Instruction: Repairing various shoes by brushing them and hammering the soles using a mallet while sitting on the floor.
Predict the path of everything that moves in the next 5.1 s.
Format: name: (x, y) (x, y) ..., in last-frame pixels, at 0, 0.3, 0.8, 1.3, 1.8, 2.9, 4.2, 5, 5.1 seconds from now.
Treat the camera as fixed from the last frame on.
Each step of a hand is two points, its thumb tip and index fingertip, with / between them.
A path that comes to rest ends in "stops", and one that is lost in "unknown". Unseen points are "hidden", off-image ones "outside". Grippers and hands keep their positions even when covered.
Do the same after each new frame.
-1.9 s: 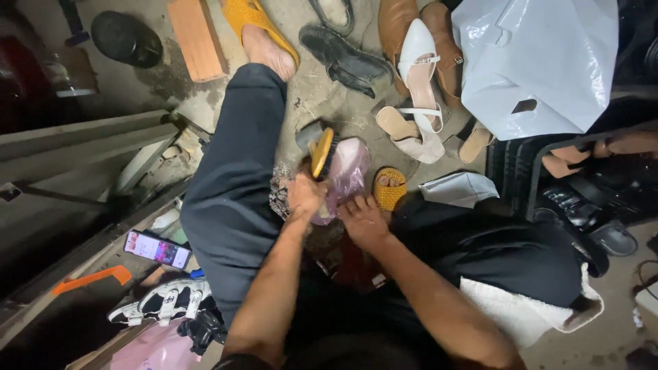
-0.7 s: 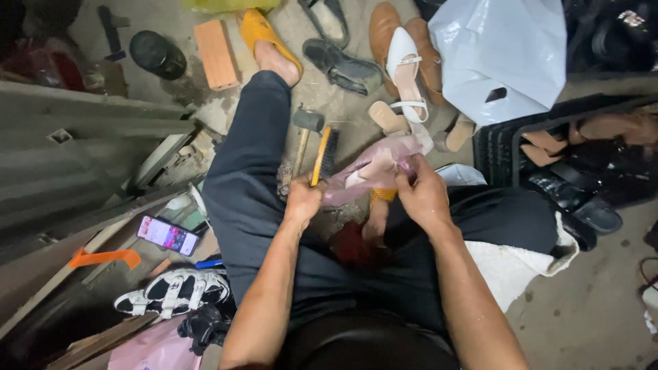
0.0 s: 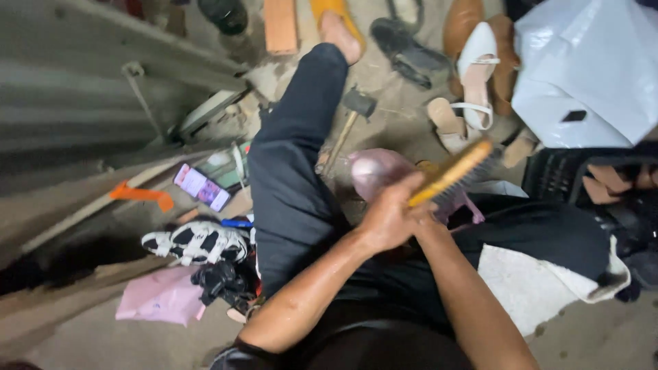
wooden shoe brush: (452, 176) (445, 159) (379, 140) (417, 209) (405, 178) (398, 115) (364, 186) stops
thin pink plastic bag: (396, 180) (445, 205) (408, 200) (385, 192) (358, 184) (370, 176) (355, 187) stops
white high-heeled shoe with red and black sole: (372, 175) (409, 181) (495, 197) (589, 197) (569, 203) (574, 196) hidden (519, 220) (529, 221)
rubber mallet with wooden handle: (358, 106) (358, 106) (358, 106) (358, 106) (358, 106) (358, 106) (366, 86) (432, 227) (443, 240)
left hand: (434, 205)/(430, 174) (418, 192)/(414, 160) (364, 172)/(364, 164) (389, 229)/(392, 220) (382, 199)/(375, 190) (392, 139)/(386, 148) (352, 114)/(350, 130) (426, 246)/(403, 234) (442, 273)/(416, 240)
right hand: (379, 193)/(385, 196) (391, 207)/(394, 184) (489, 216)/(539, 194) (644, 246)/(630, 260) (609, 233)/(614, 238) (590, 197)/(632, 194) unknown

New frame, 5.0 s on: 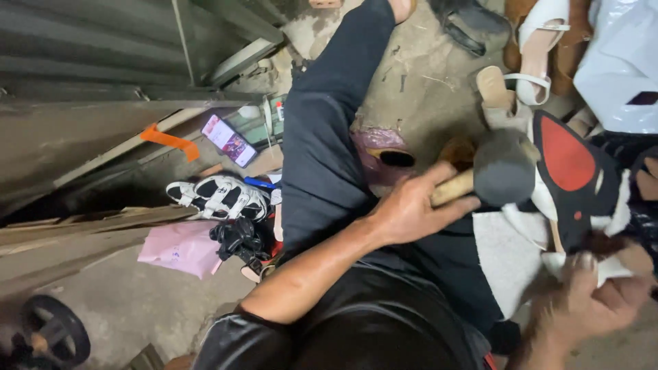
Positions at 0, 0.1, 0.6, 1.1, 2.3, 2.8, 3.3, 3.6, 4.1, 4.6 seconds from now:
white high-heeled shoe with red and black sole: (574, 195) (586, 197) (639, 291) outside (566, 173) (563, 164) (559, 163) (562, 156) (567, 145) (558, 154)
rubber mallet with wooden handle: (500, 171) (508, 184) (552, 220) (550, 161) (491, 179) (524, 190) (513, 194) (536, 199) (557, 193) (540, 176)
left hand: (472, 206)/(447, 192) (488, 235)/(460, 201) (504, 252)/(504, 201) (516, 204)/(517, 189) (466, 199)/(480, 179) (495, 213)/(483, 218) (497, 214)/(487, 200) (512, 221)/(510, 207) (504, 218)/(515, 195) (499, 201)/(504, 178)
right hand: (590, 256)/(618, 253) (608, 254)/(621, 252) outside outside (529, 234)/(594, 215) (535, 223)/(588, 209) (531, 223)/(586, 200) (530, 223)/(585, 198) (539, 221)/(580, 217) (529, 217)/(590, 204)

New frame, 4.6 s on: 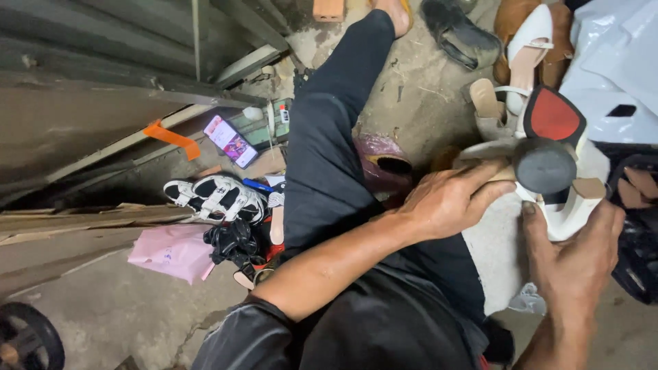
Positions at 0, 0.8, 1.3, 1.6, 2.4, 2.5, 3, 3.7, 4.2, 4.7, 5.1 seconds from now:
white high-heeled shoe with red and black sole: (557, 149) (573, 188) (576, 197) (572, 196) (564, 229) (558, 229) (560, 224) (556, 212) (548, 201) (534, 179) (521, 179)
rubber mallet with wooden handle: (543, 168) (547, 178) (537, 165) (515, 123) (516, 140) (522, 156) (550, 156) (581, 159) (594, 171) (565, 187) (590, 195)
left hand: (506, 189)/(508, 171) (507, 206)/(506, 179) (502, 187)/(502, 180) (492, 161)/(469, 171) (494, 175)/(465, 184) (491, 174)/(489, 178) (521, 181)/(522, 154) (531, 187)/(545, 158) (552, 194)/(555, 162) (528, 202)/(526, 167) (557, 209)/(549, 192)
right hand: (531, 208)/(588, 196) (548, 230)/(594, 205) (559, 242)/(601, 206) (568, 247)/(602, 212) (573, 281)/(591, 243) (575, 282)/(594, 242) (582, 273)/(602, 231) (553, 245)/(583, 210) (549, 237)/(590, 202) (544, 237)/(598, 216) (538, 242)/(579, 221)

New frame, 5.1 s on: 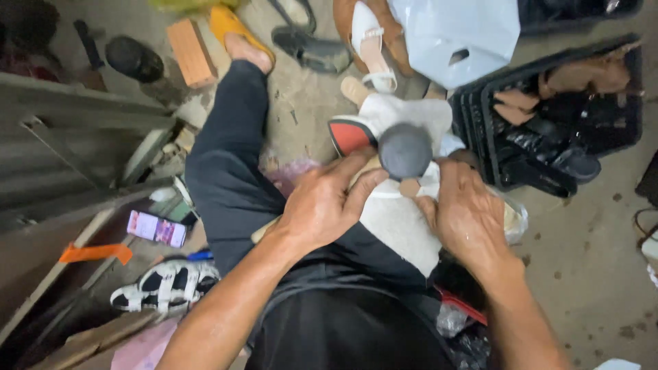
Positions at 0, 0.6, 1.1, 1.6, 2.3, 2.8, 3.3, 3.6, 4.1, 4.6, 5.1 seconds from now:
white high-heeled shoe with red and black sole: (382, 154) (376, 161) (378, 160) (383, 156) (381, 162) (381, 158) (386, 153) (389, 150) (394, 148) (395, 145) (420, 186)
rubber mallet with wooden handle: (403, 152) (402, 146) (412, 136) (393, 142) (372, 162) (381, 171) (380, 176) (384, 181) (395, 196) (381, 180) (364, 191)
left hand: (383, 176)/(380, 162) (382, 172)/(378, 169) (378, 175)/(387, 168) (364, 182)/(375, 173) (355, 191)/(365, 178) (364, 203)/(363, 187) (369, 202)/(364, 194) (368, 202)/(365, 198) (378, 211)/(375, 206) (363, 201)/(359, 204) (349, 200)/(350, 205)
right hand: (419, 200)/(441, 167) (415, 197)/(435, 176) (423, 201)/(448, 180) (425, 201)/(452, 172) (409, 193)/(436, 160) (415, 194)/(439, 167) (418, 195)/(438, 163) (415, 194)/(446, 162) (423, 192)/(454, 160) (417, 195)/(455, 165) (438, 229)/(476, 203)

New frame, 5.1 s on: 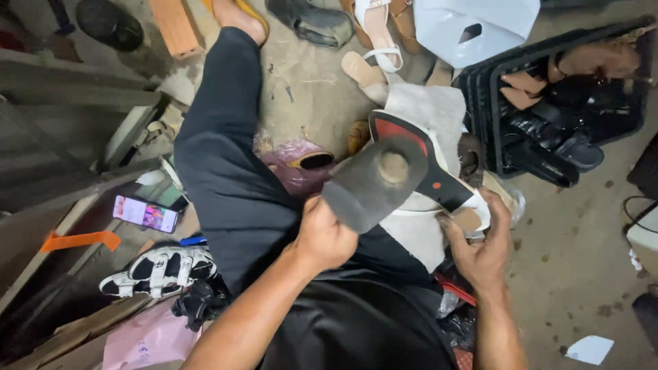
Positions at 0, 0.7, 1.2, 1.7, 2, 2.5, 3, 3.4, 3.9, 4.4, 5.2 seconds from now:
white high-heeled shoe with red and black sole: (427, 175) (447, 176) (454, 170) (458, 175) (445, 178) (446, 175) (444, 163) (442, 152) (444, 142) (436, 135) (432, 145)
rubber mallet with wooden handle: (374, 183) (412, 136) (392, 114) (381, 117) (355, 102) (368, 106) (363, 123) (390, 165) (409, 190) (418, 187) (418, 200)
left hand: (358, 194)/(358, 198) (382, 173)/(386, 150) (368, 156)/(379, 134) (361, 154)/(375, 133) (349, 144)/(356, 137) (355, 145)/(359, 118) (353, 155)/(356, 136) (366, 187)/(368, 168) (373, 196)/(367, 173) (391, 208)/(384, 178) (390, 214)/(390, 187)
right hand: (444, 220)/(485, 193) (454, 208)/(471, 176) (462, 213)/(482, 181) (457, 213)/(479, 186) (450, 215)/(471, 189) (448, 215)/(471, 190) (443, 202)/(472, 174) (439, 200)/(466, 170) (444, 194)/(468, 164) (444, 201)/(462, 163) (434, 195)/(456, 161)

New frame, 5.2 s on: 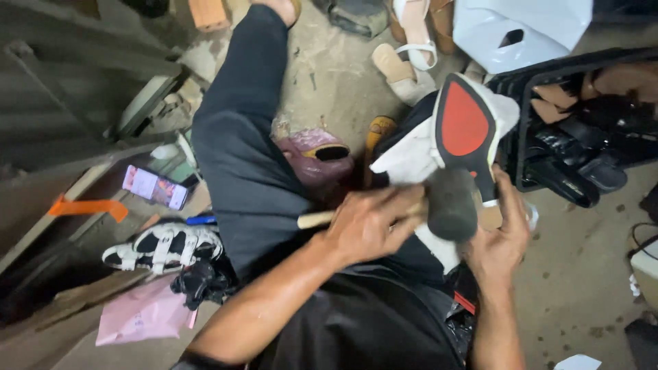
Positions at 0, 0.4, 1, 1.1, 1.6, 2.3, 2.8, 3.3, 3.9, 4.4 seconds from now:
white high-heeled shoe with red and black sole: (469, 149) (470, 150) (472, 149) (481, 143) (467, 126) (469, 133) (468, 131) (468, 131) (461, 123) (465, 132)
rubber mallet with wooden handle: (450, 205) (448, 218) (449, 195) (467, 206) (436, 183) (443, 194) (444, 210) (461, 191) (487, 164) (440, 156)
left hand: (418, 215)/(422, 189) (424, 224)/(432, 204) (421, 218)/(425, 195) (429, 222)/(429, 194) (412, 205)/(413, 182) (409, 222)/(408, 215) (417, 221)/(411, 221) (433, 209)/(429, 199) (436, 196)/(435, 157) (411, 189)/(411, 156)
right hand: (465, 201)/(492, 169) (475, 201)/(500, 171) (472, 226)/(501, 183) (470, 221)/(502, 179) (459, 199)/(493, 155) (457, 216)/(494, 162) (453, 208)/(493, 157) (449, 205)/(490, 159) (456, 194)/(480, 174) (456, 194)/(491, 158)

